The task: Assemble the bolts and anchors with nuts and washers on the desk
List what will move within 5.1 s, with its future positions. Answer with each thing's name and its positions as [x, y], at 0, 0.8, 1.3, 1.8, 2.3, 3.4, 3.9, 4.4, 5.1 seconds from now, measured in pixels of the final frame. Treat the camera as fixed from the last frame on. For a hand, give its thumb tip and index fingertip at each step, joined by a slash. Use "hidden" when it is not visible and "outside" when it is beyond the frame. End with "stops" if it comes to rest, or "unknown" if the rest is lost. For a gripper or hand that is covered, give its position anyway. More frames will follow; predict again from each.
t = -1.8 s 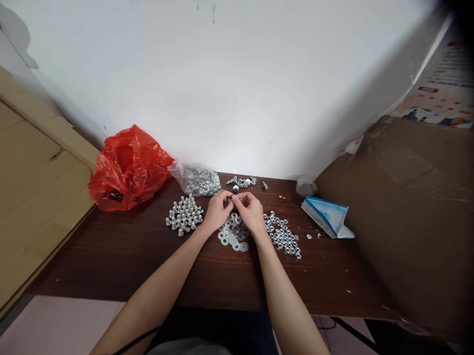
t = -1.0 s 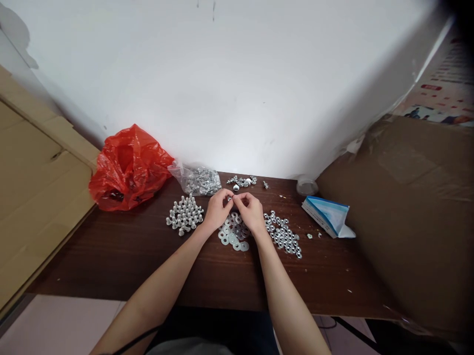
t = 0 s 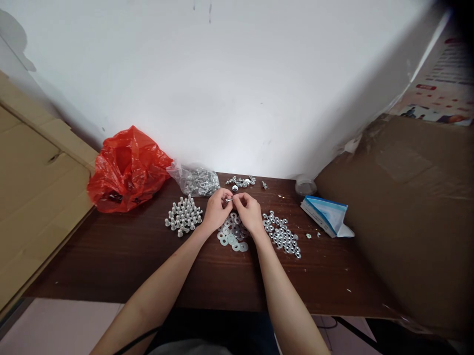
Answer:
left hand: [230, 201]/[233, 197] [229, 201]/[232, 197] [230, 201]/[233, 197] [229, 201]/[232, 197] [229, 201]/[233, 197] [229, 200]/[228, 187] [230, 197]/[230, 194] stops

